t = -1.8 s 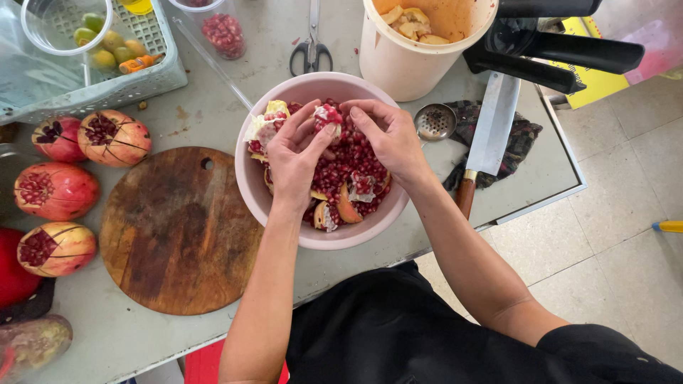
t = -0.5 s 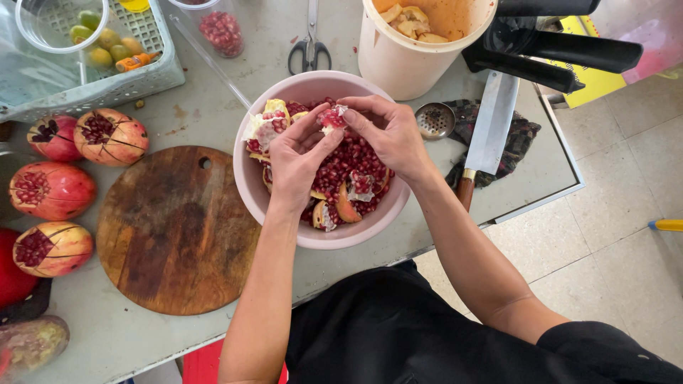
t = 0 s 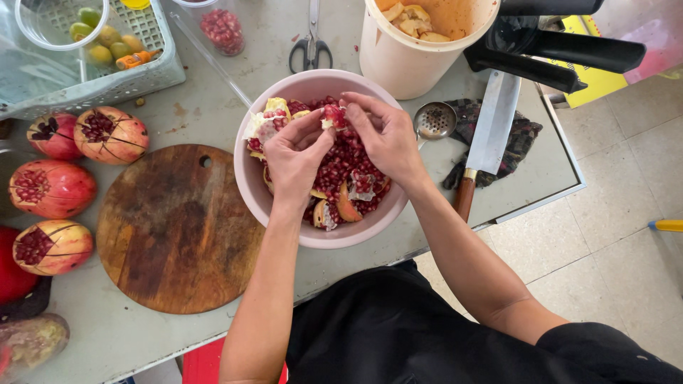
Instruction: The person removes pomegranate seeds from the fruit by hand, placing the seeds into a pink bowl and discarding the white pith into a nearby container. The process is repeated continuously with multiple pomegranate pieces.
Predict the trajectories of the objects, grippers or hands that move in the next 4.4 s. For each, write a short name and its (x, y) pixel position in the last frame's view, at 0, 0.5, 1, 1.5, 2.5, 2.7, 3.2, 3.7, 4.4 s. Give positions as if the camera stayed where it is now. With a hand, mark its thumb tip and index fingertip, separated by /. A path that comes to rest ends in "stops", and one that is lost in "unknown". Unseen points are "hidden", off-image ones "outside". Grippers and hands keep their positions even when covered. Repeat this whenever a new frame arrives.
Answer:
left hand: (331, 129)/(323, 108) (338, 130)/(330, 110) (310, 121)/(310, 102) (307, 120)/(314, 99) (316, 117)/(324, 104) (317, 122)/(322, 105) (324, 128)/(326, 106) (332, 124)/(322, 104) (324, 117)/(319, 97)
right hand: (351, 107)/(343, 95) (343, 114)/(338, 104) (366, 101)/(345, 99) (353, 115)/(343, 111) (345, 128)/(342, 106) (349, 118)/(340, 110) (420, 8)/outside (431, 4)/outside (450, 3)/outside

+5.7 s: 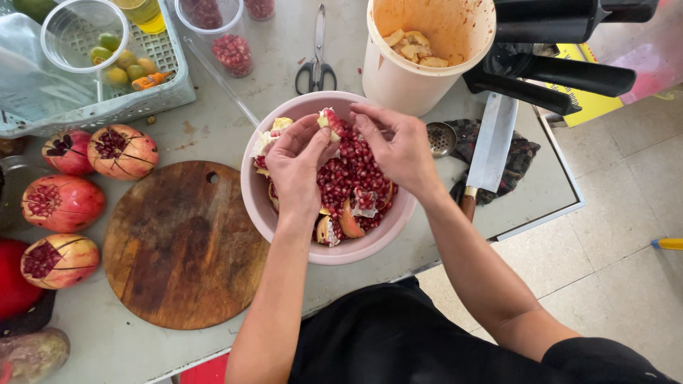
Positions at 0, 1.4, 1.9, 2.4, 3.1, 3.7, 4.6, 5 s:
small pomegranate piece with white pith: (330, 123) (346, 145) (336, 137) (343, 96) hidden hidden hidden hidden
pomegranate chunk with red seeds: (282, 126) (282, 126) (282, 126) hidden hidden (290, 124) (314, 126) (336, 115)
left hand: (324, 130)/(317, 116) (338, 150)/(340, 131) (326, 144)/(326, 125) (331, 101)/(332, 83) (401, 35)/(393, 14) (312, 99)/(309, 88) (322, 117)/(318, 111) (345, 109)/(339, 93)
right hand: (360, 118)/(353, 105) (352, 122)/(340, 125) (352, 130)/(341, 123) (417, 84)/(380, 84) (421, 40)/(425, 17) (346, 156)/(344, 149) (338, 130)/(338, 118) (347, 119)/(339, 114)

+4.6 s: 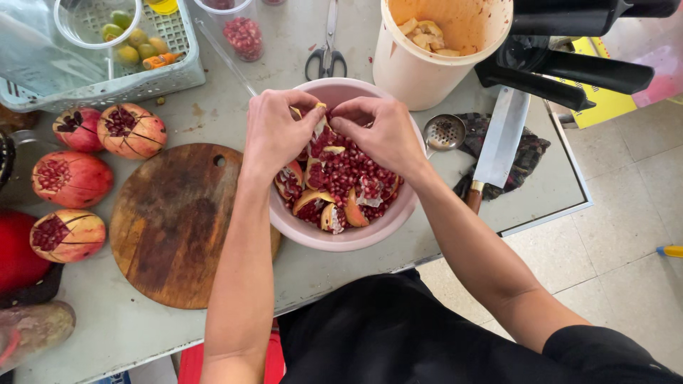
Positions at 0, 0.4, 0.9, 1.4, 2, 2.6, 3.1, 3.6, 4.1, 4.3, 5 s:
pomegranate chunk with red seeds: (312, 113) (334, 102) (333, 101) (353, 100) (348, 123) (340, 127) (342, 132) (331, 131) (323, 136) (327, 136) (330, 143)
red pomegranate rind with yellow pith: hidden hidden hidden hidden (366, 103) (363, 110) (360, 109) (358, 114) (332, 104) (343, 105) (347, 109)
left hand: (320, 105)/(317, 99) (342, 96)/(338, 81) (306, 79)/(340, 101) (339, 73)/(351, 99) (339, 85)/(352, 112) (354, 109)/(352, 108) (355, 117)/(350, 114) (345, 114)/(345, 115) (311, 102)/(327, 118) (322, 105)/(338, 115) (328, 107)/(344, 116)
right hand: (336, 119)/(337, 107) (346, 108)/(338, 103) (339, 117)/(341, 86) (360, 107)/(359, 85) (380, 99)/(367, 106) (367, 101)/(362, 96) (366, 111)/(361, 103) (374, 111)/(359, 103) (366, 124)/(363, 111) (364, 124)/(360, 111) (361, 113)/(359, 107)

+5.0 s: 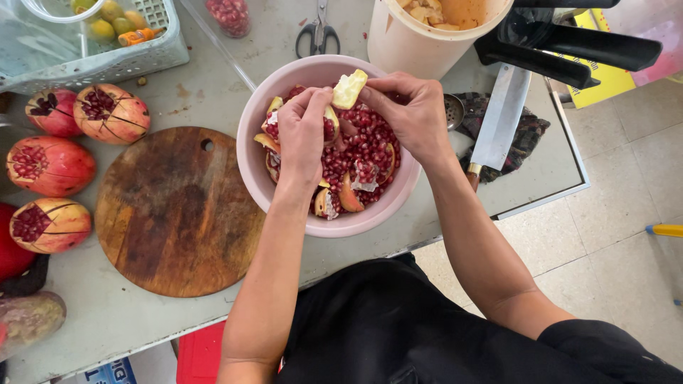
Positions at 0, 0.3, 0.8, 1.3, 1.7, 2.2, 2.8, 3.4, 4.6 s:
pomegranate chunk with red seeds: (330, 125) (328, 120) (334, 109) (341, 97) (353, 104) (351, 107) (354, 110) (356, 96) (346, 102)
red pomegranate rind with yellow pith: (349, 89) (339, 87) (390, 82) (433, 2) stops
left hand: (327, 86)/(344, 96) (320, 84)/(334, 95) (365, 71)/(381, 81) (321, 58)/(352, 67) (338, 59)/(346, 95) (331, 70)/(354, 84) (341, 66)/(365, 96) (331, 57)/(371, 100) (338, 68)/(349, 101)
right hand: (363, 93)/(361, 86) (397, 64)/(395, 56) (393, 76)/(388, 65) (388, 78)/(392, 40) (355, 127)/(357, 88) (363, 111)/(353, 89) (445, 23)/(444, 0) (366, 106)/(368, 82) (376, 89)/(359, 83)

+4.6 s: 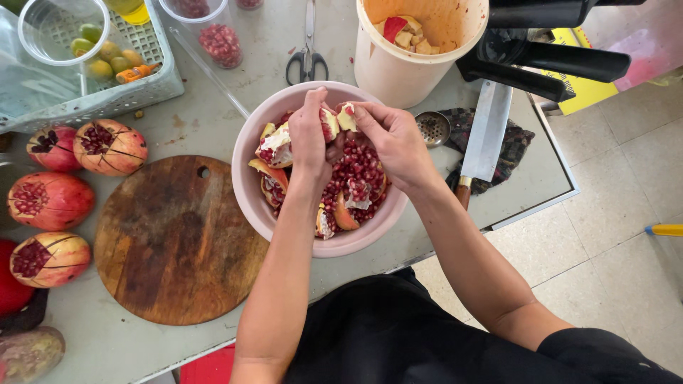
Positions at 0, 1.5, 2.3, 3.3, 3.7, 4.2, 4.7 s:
pomegranate chunk with red seeds: (329, 124) (320, 132) (328, 130) (344, 116) (340, 118) stops
left hand: (319, 92)/(331, 123) (342, 120)/(338, 120) (302, 103)/(345, 111) (329, 115)/(340, 115) (328, 121)/(335, 106) (343, 132)/(339, 111) (335, 129)/(337, 112)
right hand: (356, 110)/(340, 105) (357, 109)/(346, 106) (379, 78)/(379, 59) (360, 108)/(353, 101) (365, 108)/(356, 101) (354, 114)/(349, 109) (352, 118)/(346, 107)

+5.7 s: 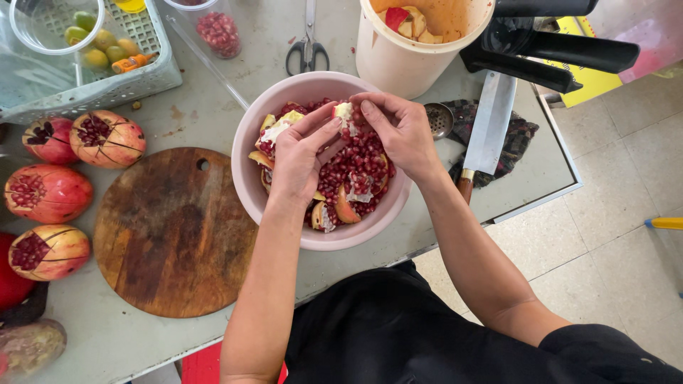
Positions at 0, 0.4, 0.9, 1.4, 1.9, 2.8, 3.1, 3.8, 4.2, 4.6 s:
pomegranate chunk with red seeds: (345, 116) (340, 106) (336, 98) (352, 103) (352, 102) (354, 92) (353, 87) (359, 107) (344, 96) (348, 100)
left hand: (335, 123)/(337, 104) (324, 110)/(329, 94) (321, 107)/(322, 91) (338, 110)/(341, 90) (333, 109)/(341, 91) (336, 98)/(345, 78) (345, 95)/(339, 78) (348, 111)/(348, 93) (339, 106)/(335, 87) (345, 110)/(337, 86)
right hand: (364, 105)/(352, 100) (363, 109)/(352, 102) (377, 120)/(373, 110) (382, 133)/(379, 127) (362, 140)/(363, 133) (340, 147)/(329, 137) (347, 144)/(341, 145) outside (355, 110)/(353, 91) (364, 104)/(357, 96)

